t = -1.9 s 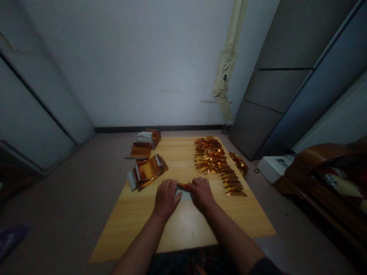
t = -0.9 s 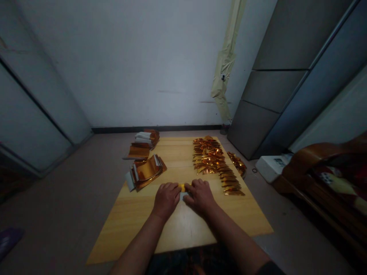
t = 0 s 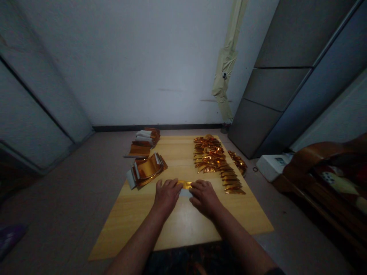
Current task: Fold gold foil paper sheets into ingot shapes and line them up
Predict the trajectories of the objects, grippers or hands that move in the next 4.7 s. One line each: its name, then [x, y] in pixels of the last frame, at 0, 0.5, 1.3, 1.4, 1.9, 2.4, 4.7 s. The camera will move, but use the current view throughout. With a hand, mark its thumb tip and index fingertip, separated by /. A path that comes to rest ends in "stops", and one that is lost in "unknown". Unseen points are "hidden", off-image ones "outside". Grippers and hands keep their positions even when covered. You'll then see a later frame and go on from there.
left hand: [178, 190]/[183, 186] [184, 196]/[188, 190] [183, 193]/[185, 194] [183, 194]/[185, 196] [182, 195]/[185, 197] [184, 197]/[188, 195] [183, 191]/[183, 192]
right hand: [191, 198]/[188, 192] [191, 196]/[187, 191] [192, 191]/[189, 192] [191, 189]/[189, 191] [190, 187]/[190, 189] [190, 188]/[190, 189] [192, 192]/[187, 193]

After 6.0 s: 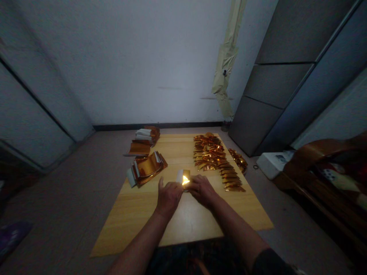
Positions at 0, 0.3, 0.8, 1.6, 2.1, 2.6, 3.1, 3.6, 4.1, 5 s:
left hand: [182, 188]/[183, 189] [180, 193]/[184, 188] [179, 194]/[185, 192] [179, 195]/[186, 189] [179, 195]/[184, 192] [180, 195]/[185, 194] [176, 186]/[177, 187] [176, 184]/[177, 186] [177, 190]/[177, 185] [177, 195]/[181, 190]
right hand: [189, 190]/[185, 189] [187, 190]/[185, 189] [184, 185]/[186, 186] [185, 184]/[186, 185] [188, 184]/[187, 184] [188, 184]/[186, 183] [185, 190]/[185, 191] [184, 192]/[183, 189] [185, 196]/[184, 196] [186, 186]/[185, 189]

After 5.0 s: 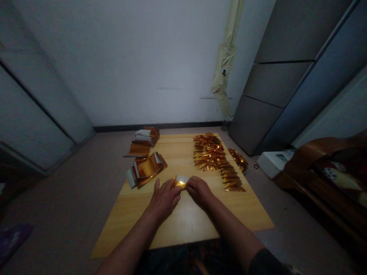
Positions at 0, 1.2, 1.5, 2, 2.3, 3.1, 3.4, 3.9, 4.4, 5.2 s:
right hand: [186, 186]/[185, 190] [185, 183]/[186, 182] [185, 182]/[186, 182] [190, 181]/[189, 182] [187, 184]/[188, 182] [183, 200]/[181, 201] [182, 196]/[180, 194] [181, 192]/[175, 194] [179, 191]/[174, 192] [178, 189]/[174, 190]

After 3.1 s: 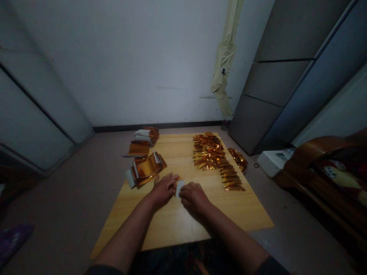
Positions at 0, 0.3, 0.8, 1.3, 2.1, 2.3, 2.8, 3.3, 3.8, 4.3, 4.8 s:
left hand: [173, 191]/[177, 189] [172, 192]/[175, 192] [176, 193]/[179, 188] [175, 194]/[175, 192] [176, 193]/[176, 191] [175, 193]/[175, 192] [175, 194]/[174, 192] [178, 186]/[177, 185] [171, 189]/[175, 179] [177, 184]/[178, 179] [176, 185]/[177, 181]
right hand: [182, 199]/[181, 201] [181, 195]/[180, 194] [180, 192]/[175, 194] [178, 190]/[174, 192] [177, 189]/[174, 190] [183, 189]/[181, 190] [184, 190]/[182, 187] [184, 192]/[178, 189] [183, 193]/[182, 193] [185, 190]/[185, 187] [186, 185]/[185, 186]

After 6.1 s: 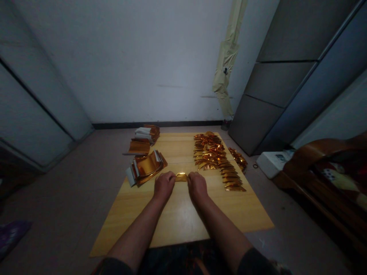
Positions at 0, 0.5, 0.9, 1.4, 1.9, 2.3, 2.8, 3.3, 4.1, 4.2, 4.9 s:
left hand: [174, 177]/[175, 179] [174, 177]/[175, 180] [175, 180]/[176, 177] [176, 186]/[177, 188] [178, 186]/[177, 189] [178, 181]/[176, 185] [177, 180]/[174, 185] [177, 180]/[174, 184] [181, 182]/[185, 180] [180, 181]/[185, 179] [177, 182]/[184, 178]

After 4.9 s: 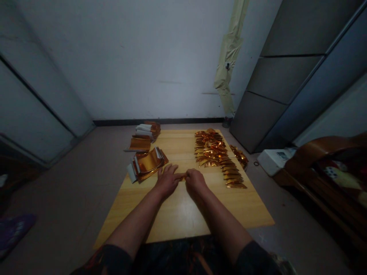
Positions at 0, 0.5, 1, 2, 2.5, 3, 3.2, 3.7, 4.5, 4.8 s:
left hand: [177, 179]/[184, 175] [174, 179]/[184, 174] [175, 179]/[184, 173] [175, 179]/[184, 174] [174, 182]/[177, 182] [171, 185]/[175, 185] [175, 183]/[175, 184] [177, 180]/[178, 181] [175, 174]/[178, 176] [178, 177]/[178, 180]
right hand: [188, 177]/[185, 178] [184, 179]/[186, 177] [187, 178]/[186, 175] [191, 174]/[187, 172] [186, 178]/[185, 176] [179, 179]/[184, 172] [185, 173]/[185, 171] [188, 178]/[184, 178] stops

